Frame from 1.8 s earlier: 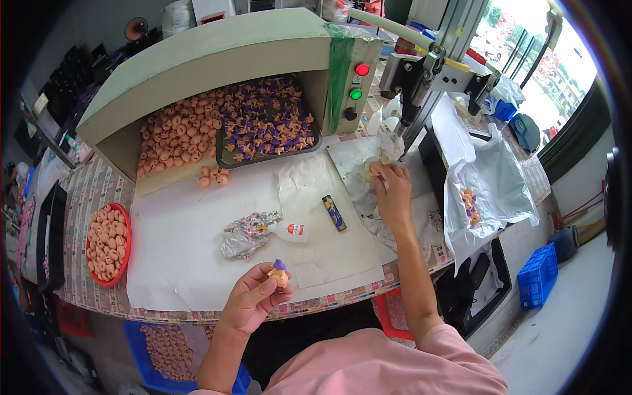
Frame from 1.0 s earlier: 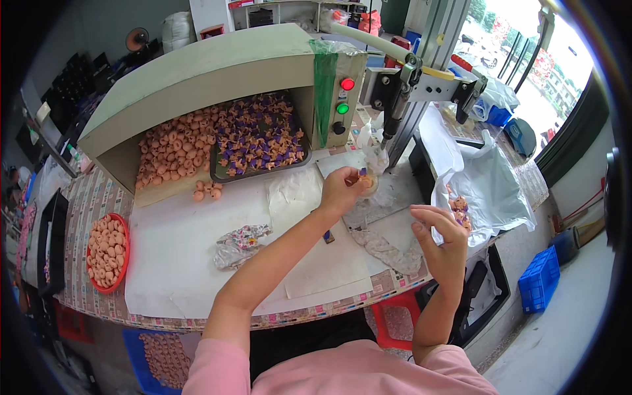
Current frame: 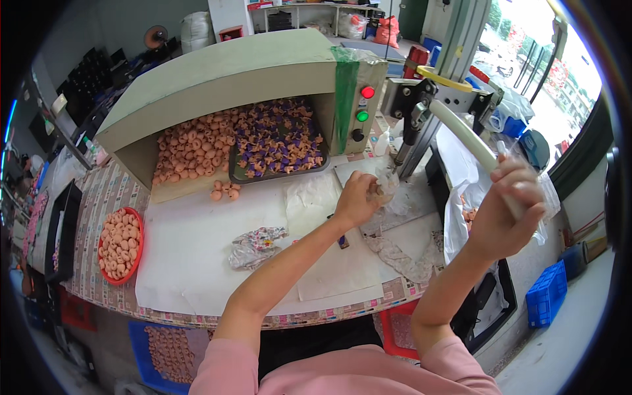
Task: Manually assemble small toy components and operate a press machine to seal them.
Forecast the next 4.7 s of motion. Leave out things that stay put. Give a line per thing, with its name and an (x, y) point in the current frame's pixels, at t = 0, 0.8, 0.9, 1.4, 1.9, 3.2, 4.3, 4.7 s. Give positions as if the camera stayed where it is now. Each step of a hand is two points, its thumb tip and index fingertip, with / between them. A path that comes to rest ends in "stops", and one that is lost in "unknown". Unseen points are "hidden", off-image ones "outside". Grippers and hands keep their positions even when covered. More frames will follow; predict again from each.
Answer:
press lever with cream handle: (476, 148) (473, 163) stops
white glue bottle with yellow tip: (296, 244) (296, 244) (296, 244) (296, 244) (296, 244) (333, 291) (333, 293) (327, 294)
peach doll head: hidden hidden hidden hidden (186, 204) (275, 280) (281, 281) (282, 281)
peach doll head: hidden hidden hidden (221, 220) (237, 229) stops
left hand: (376, 199)/(374, 182) (238, 187)/(227, 182) (233, 189)/(227, 184) (220, 228)/(217, 216) (195, 211)/(192, 205) (268, 284)/(272, 270) (276, 286)/(278, 272) (275, 285)/(280, 273)
right hand: (544, 217)/(513, 187) (363, 268)/(361, 260) (362, 268)/(359, 262) (335, 275)/(331, 273) (318, 270)/(314, 266) (303, 302)/(319, 281) (310, 301)/(324, 284) (304, 302)/(320, 284)

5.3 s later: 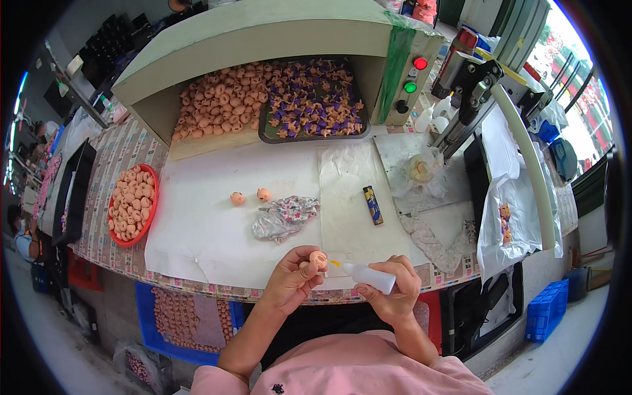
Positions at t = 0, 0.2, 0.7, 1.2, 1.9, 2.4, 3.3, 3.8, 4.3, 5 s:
white glue bottle with yellow tip: (371, 277) (371, 278) (366, 279) (370, 280) (372, 283) (367, 255) (322, 220) stops
peach doll head: (318, 260) (319, 260) (319, 260) (320, 259) (321, 259) (315, 261) (283, 276) (278, 267) (281, 256) (311, 277)
purple doll body: hidden hidden hidden hidden hidden hidden hidden (319, 110) (308, 237) (323, 278)
left hand: (312, 264)/(315, 249) (312, 264)/(315, 249) (312, 265)/(317, 248) (313, 265)/(318, 246) (314, 266)/(318, 246) (305, 262)/(315, 251) (267, 277)/(287, 265) (263, 269)/(280, 256) (269, 263)/(280, 243) (309, 282)/(310, 269)
right hand: (354, 286)/(372, 269) (353, 287)/(371, 269) (347, 289)/(367, 270) (354, 289)/(371, 271) (359, 288)/(376, 271) (351, 264)/(367, 250) (285, 123)/(276, 113) (319, 116)/(317, 104) (307, 244)/(303, 227) (331, 283)/(324, 274)

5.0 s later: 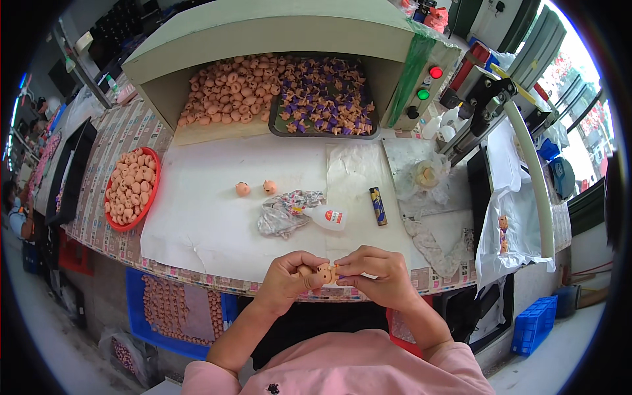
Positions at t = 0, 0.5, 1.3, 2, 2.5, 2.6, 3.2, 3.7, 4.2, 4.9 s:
press lever with cream handle: (535, 175) (535, 175) (535, 175) (535, 175) (535, 175) (535, 175) (578, 103) (536, 174) stops
white glue bottle with yellow tip: (329, 217) (329, 217) (329, 217) (329, 217) (329, 217) (329, 217) (329, 217) (330, 223) (331, 229) (366, 267)
small doll with purple outfit: hidden hidden (446, 176) (534, 233) hidden hidden hidden hidden hidden hidden
peach doll head: (325, 273) (340, 266) (331, 271) (407, 214) (453, 182) (455, 184) (441, 178) hidden hidden hidden
peach doll head: hidden hidden hidden hidden hidden hidden hidden (398, 221) (303, 258) (313, 255)
purple doll body: (339, 274) (353, 265) (324, 261) (404, 201) hidden hidden hidden hidden hidden hidden
left hand: (323, 277)/(324, 264) (338, 270)/(338, 261) (325, 273)/(330, 258) (412, 214)/(408, 212) (454, 184)/(449, 172) (453, 186)/(451, 174) (444, 185)/(443, 171) (403, 219)/(407, 213) (296, 263)/(303, 242) (305, 259)/(312, 245)
right hand: (346, 279)/(341, 270) (375, 261)/(372, 254) (462, 184)/(463, 175) (531, 244)/(534, 233) (510, 230)/(510, 221) (519, 206)/(519, 196) unknown

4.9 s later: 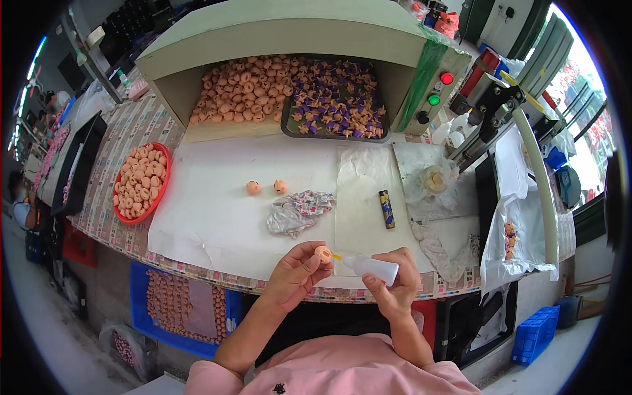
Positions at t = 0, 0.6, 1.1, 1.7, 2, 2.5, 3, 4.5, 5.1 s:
white glue bottle with yellow tip: (373, 269) (371, 269) (376, 276) (374, 278) (378, 277) (356, 240) (340, 216) stops
peach doll head: (323, 255) (323, 255) (327, 255) (329, 256) (330, 257) (323, 258) (301, 266) (345, 284) (359, 275)
purple doll body: hidden hidden hidden hidden hidden hidden hidden (360, 287) (372, 271)
left hand: (315, 258)/(322, 245) (316, 258)/(322, 246) (322, 261)/(324, 246) (324, 266)/(326, 246) (326, 267)/(327, 247) (314, 266)/(317, 247) (288, 270)/(298, 255) (341, 283)/(348, 275) (356, 275)/(360, 269)
right hand: (362, 278)/(377, 259) (360, 276)/(375, 259) (367, 281)/(383, 265) (367, 285)/(381, 268) (370, 282)/(385, 266) (352, 246)/(364, 231) (346, 144)/(338, 137) (368, 290)/(358, 274) (459, 227)/(465, 210)

